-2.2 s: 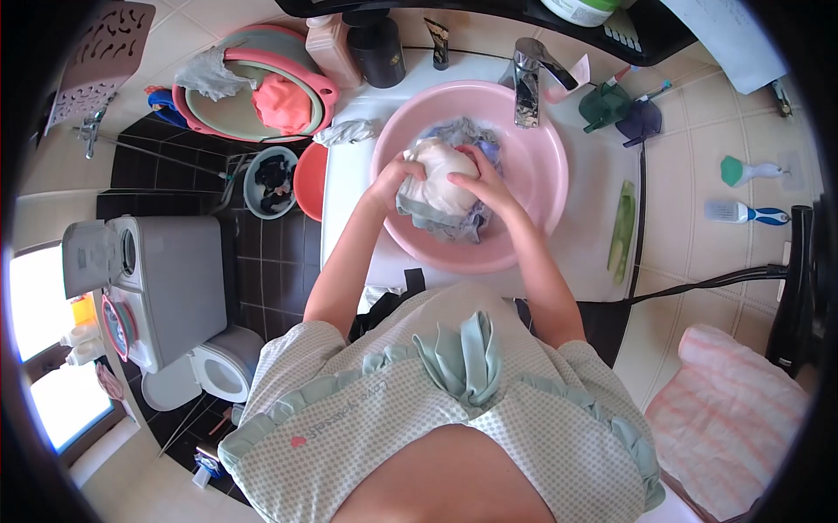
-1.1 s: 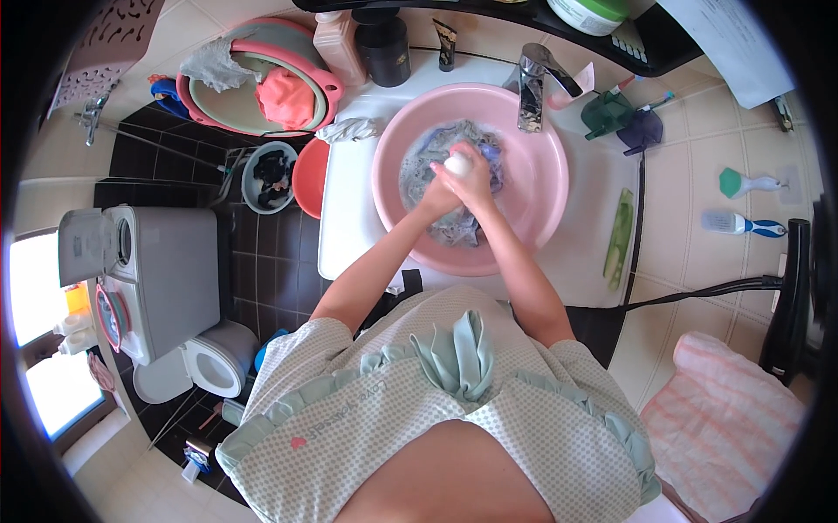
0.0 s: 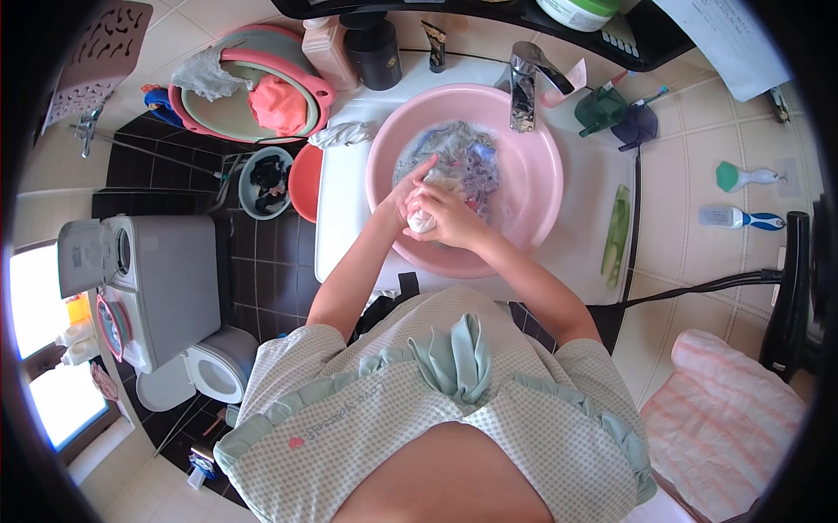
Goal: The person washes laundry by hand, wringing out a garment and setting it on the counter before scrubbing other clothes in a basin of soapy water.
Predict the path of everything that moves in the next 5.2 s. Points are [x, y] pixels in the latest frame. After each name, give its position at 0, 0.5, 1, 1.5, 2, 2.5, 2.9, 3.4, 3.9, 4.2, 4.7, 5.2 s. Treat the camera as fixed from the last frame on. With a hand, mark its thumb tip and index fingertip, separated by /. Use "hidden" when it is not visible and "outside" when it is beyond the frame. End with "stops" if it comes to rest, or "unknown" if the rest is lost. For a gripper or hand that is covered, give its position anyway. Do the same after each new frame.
white garment with pale blue trim: [424, 213] [446, 175] [452, 186] [454, 198] [456, 194] [480, 161] [445, 202] [440, 186] [462, 192] [450, 197] [438, 203] [450, 172]
left hand: [435, 167]/[462, 173] [443, 168]/[444, 140] [466, 218]/[468, 212] [467, 230]/[471, 224] [447, 219]/[457, 216] [455, 191]/[435, 146] [450, 163]/[467, 176] [444, 166]/[465, 190] [468, 196]/[475, 193] [441, 160]/[473, 175] [458, 181]/[459, 177] [477, 182]/[482, 178]
right hand: [409, 236]/[413, 215] [472, 161]/[473, 160] [436, 150]/[441, 166] [431, 182]/[433, 184] [446, 168]/[446, 171] [473, 145]/[485, 154] [434, 215]/[443, 198] [487, 144]/[483, 127] [461, 176]/[477, 163] [445, 191]/[442, 180] [422, 238]/[426, 233] [460, 128]/[469, 150]

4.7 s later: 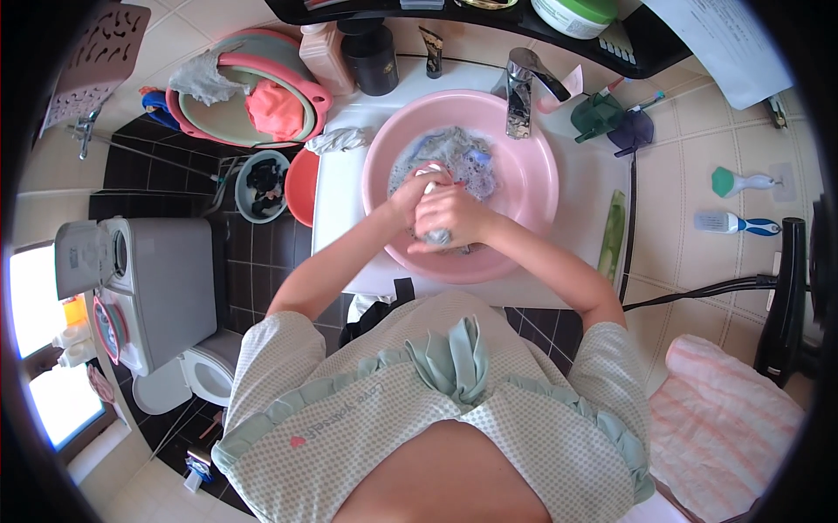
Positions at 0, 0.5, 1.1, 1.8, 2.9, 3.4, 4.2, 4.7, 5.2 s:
white garment with pale blue trim: [433, 209] [446, 177] [456, 200] [459, 202] [340, 156] [345, 160] [335, 165] stops
grey garment with lavender waistband: [457, 149] [457, 149] [457, 149] [457, 149] [457, 149] [457, 149] [429, 180] [437, 187] [424, 180]
left hand: [454, 189]/[455, 185] [472, 190]/[477, 186] [463, 241]/[466, 235] [466, 248]/[469, 245] [323, 168]/[311, 148] [335, 171]/[321, 147] [423, 171]/[433, 179] [429, 188]/[413, 172] [409, 166]/[418, 152]
right hand: [418, 245]/[422, 240] [455, 136]/[464, 157] [429, 160]/[446, 174] [447, 163]/[452, 176] [358, 150]/[357, 138] [420, 154]/[423, 141] [441, 219]/[440, 207] [456, 193]/[456, 190] [441, 179]/[445, 155]

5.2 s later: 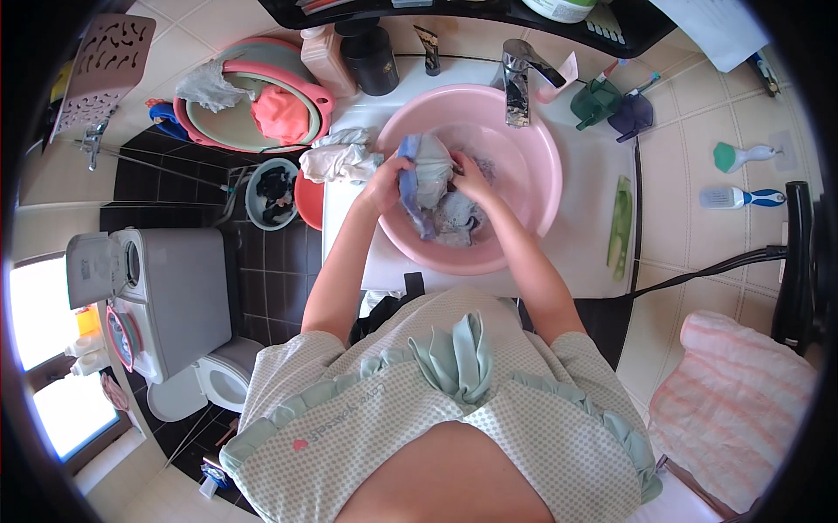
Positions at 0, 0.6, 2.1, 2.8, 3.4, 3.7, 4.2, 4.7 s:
grey garment with lavender waistband: [426, 173] [433, 179] [454, 181] [460, 189] [453, 191] [451, 192] stops
left hand: [411, 162]/[419, 148] [419, 177]/[438, 173] [434, 184]/[430, 168] [438, 177]/[444, 178] [437, 179]/[441, 163] [437, 185]/[440, 173] [429, 172]/[428, 158] [437, 190]/[437, 176]
right hand: [444, 174]/[447, 151] [457, 158]/[455, 134] [487, 159]/[485, 154] [485, 176]/[499, 177] [474, 196]/[471, 171] [471, 186]/[474, 177] [474, 174]/[467, 165] [462, 181]/[470, 171]

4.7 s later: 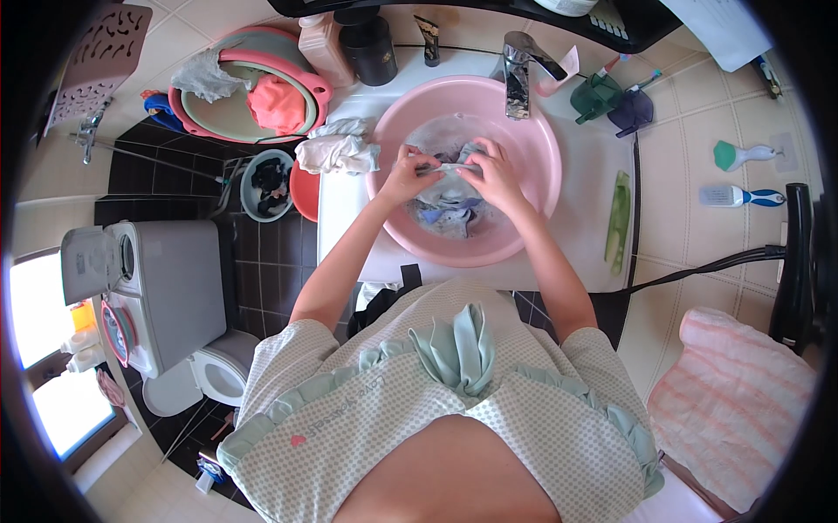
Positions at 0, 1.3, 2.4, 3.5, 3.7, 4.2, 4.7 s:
left hand: [438, 180]/[439, 166] [440, 160]/[431, 161] [441, 126]/[445, 137] [458, 152]/[462, 160] [436, 142]/[442, 151] [429, 160]/[427, 160] [442, 162]/[431, 167]
right hand: [464, 172]/[472, 163] [448, 159]/[460, 167] [448, 131]/[447, 147] [461, 138]/[459, 149] [460, 133]/[454, 150] [454, 166]/[470, 161] [451, 171]/[471, 166]

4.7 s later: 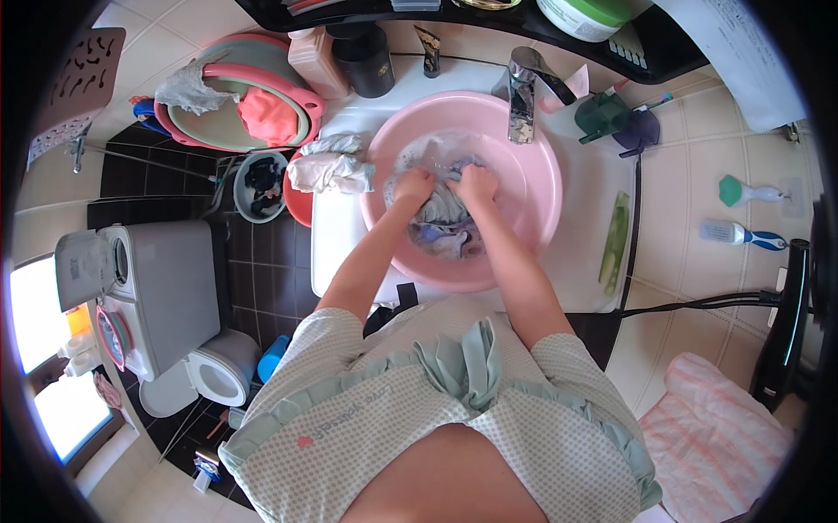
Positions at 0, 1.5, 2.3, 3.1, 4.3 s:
grey garment with lavender waistband: [441, 207] [440, 199] [439, 189] [445, 187] [437, 194]
left hand: [439, 175]/[428, 179] [446, 143]/[454, 153] [439, 151]/[441, 158] [445, 160]/[443, 164] [430, 139]/[445, 148]
right hand: [448, 185]/[468, 180] [451, 151]/[447, 167] [448, 165]/[446, 165] [458, 157]/[467, 161] [435, 148]/[439, 160]

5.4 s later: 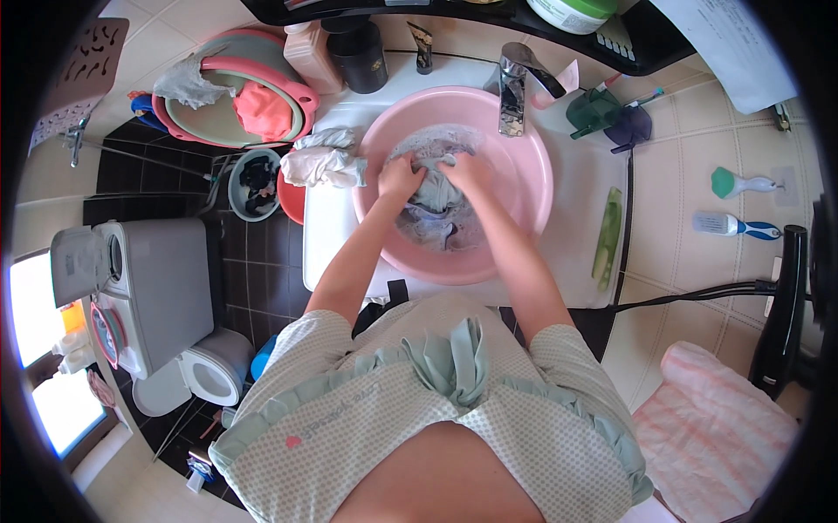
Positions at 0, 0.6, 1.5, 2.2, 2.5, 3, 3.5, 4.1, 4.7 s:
grey garment with lavender waistband: [433, 191] [427, 182] [441, 177] [435, 163] [442, 181] [426, 181] [431, 178] [438, 179] [433, 169]
left hand: [424, 172]/[413, 166] [420, 138]/[425, 150] [432, 150]/[438, 152] [402, 150]/[396, 127] [434, 179]/[426, 167] [417, 153]/[421, 156] [434, 185]/[433, 159] [429, 173]/[413, 166] [424, 143]/[424, 151]
right hand: [436, 170]/[451, 167] [423, 151]/[431, 150] [460, 136]/[457, 152] [469, 168]/[468, 148] [465, 179]/[471, 171] [440, 185]/[447, 167] [444, 154]/[452, 140] [446, 170]/[463, 165] [441, 147]/[455, 146]

